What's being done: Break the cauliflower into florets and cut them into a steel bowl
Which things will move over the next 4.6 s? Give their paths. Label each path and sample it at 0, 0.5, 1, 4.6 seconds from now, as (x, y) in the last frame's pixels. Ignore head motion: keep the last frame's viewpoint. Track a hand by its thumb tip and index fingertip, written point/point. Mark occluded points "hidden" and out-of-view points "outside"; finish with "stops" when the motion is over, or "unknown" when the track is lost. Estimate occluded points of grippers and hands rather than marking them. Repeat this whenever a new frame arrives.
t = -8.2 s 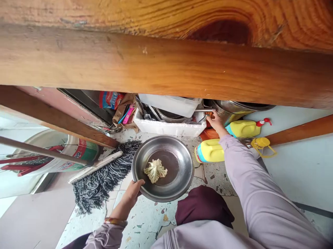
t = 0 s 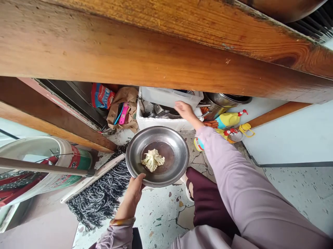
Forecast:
steel-handled cleaver: (202, 106) (202, 106) (199, 134) hidden
right hand: (175, 107)/(174, 103) (207, 114)/(204, 113) (225, 135)/(225, 138) unknown

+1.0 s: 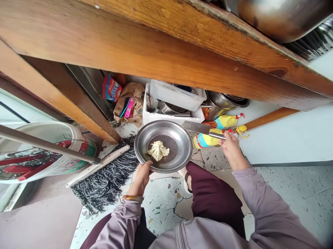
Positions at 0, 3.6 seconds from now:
cauliflower piece: (158, 150) outside

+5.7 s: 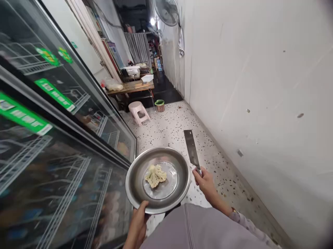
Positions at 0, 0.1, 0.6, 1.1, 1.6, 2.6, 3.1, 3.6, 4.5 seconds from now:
cauliflower piece: hidden (155, 154) (170, 107) (165, 90) (168, 80) (162, 70) (158, 68) (153, 67) (153, 63)
wide shallow steel bowl: hidden (158, 158) (172, 109) (166, 92) (169, 81) (163, 70) (159, 68) (153, 67) (153, 63)
steel-handled cleaver: (193, 151) (189, 139) (192, 101) (179, 84) (179, 77) (170, 66) (165, 65) (161, 64) (160, 60)
right hand: (193, 171)/(195, 176) (188, 152)/(189, 157) (189, 106)/(190, 110) (177, 87)/(178, 90) (177, 79)/(178, 82) (168, 68)/(169, 69) (164, 66)/(165, 67) (160, 64)/(161, 66) (159, 60)/(159, 61)

